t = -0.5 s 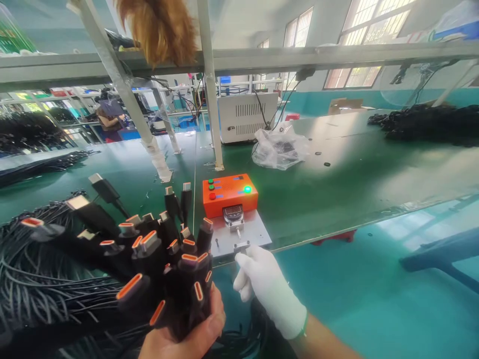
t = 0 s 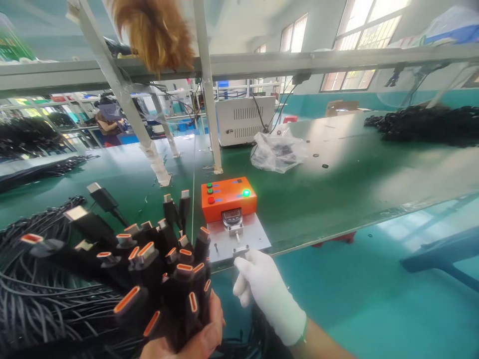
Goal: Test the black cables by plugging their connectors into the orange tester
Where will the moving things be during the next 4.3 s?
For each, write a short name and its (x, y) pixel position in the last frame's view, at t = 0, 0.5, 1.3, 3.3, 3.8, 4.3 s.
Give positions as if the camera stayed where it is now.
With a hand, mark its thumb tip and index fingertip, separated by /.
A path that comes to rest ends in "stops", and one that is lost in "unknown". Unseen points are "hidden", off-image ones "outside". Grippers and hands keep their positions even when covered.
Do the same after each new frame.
bundle of black cables: hidden (187, 296) (180, 260) hidden hidden (181, 285)
black cable: (249, 264) (272, 296) hidden hidden hidden hidden
right hand: (238, 256)/(241, 268) (265, 295)/(272, 313) (214, 328)/(200, 291) (238, 256)/(233, 264) (239, 256)/(233, 266) (268, 274)/(269, 267)

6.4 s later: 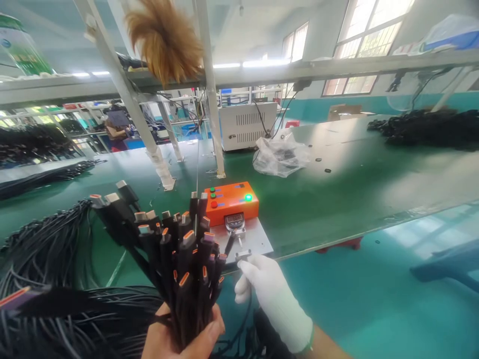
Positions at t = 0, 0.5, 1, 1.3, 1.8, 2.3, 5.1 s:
bundle of black cables: hidden hidden (191, 294) (188, 285) (190, 286) (190, 295) (196, 286)
right hand: (240, 260)/(242, 274) (265, 297)/(267, 299) (230, 286)/(212, 286) (270, 284)/(262, 291) (249, 336)/(263, 344) (253, 303)/(261, 319) (268, 284)/(265, 265)

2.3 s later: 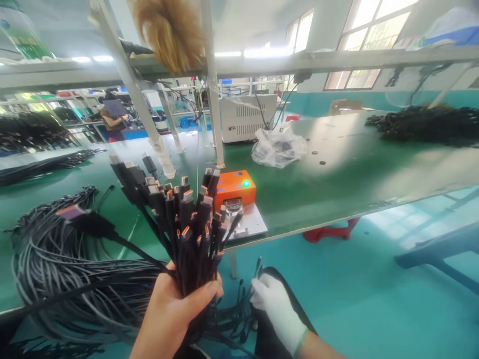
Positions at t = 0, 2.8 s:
right hand: (247, 275)/(254, 287) (261, 252)/(259, 239)

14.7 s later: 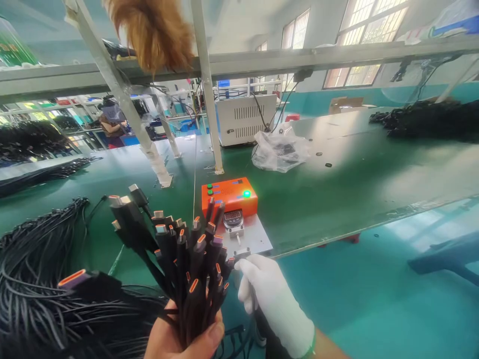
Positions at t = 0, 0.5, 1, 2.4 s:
right hand: (241, 261)/(242, 277) (240, 259)/(240, 274) (274, 280)/(272, 273) (242, 271)/(244, 289)

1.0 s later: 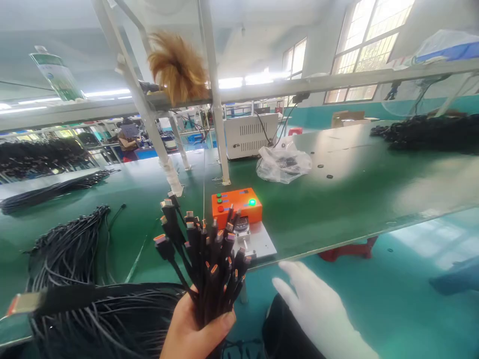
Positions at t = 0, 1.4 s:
left hand: (236, 306)/(228, 304) (235, 297)/(227, 284)
right hand: (278, 280)/(277, 275) (249, 267)/(251, 284)

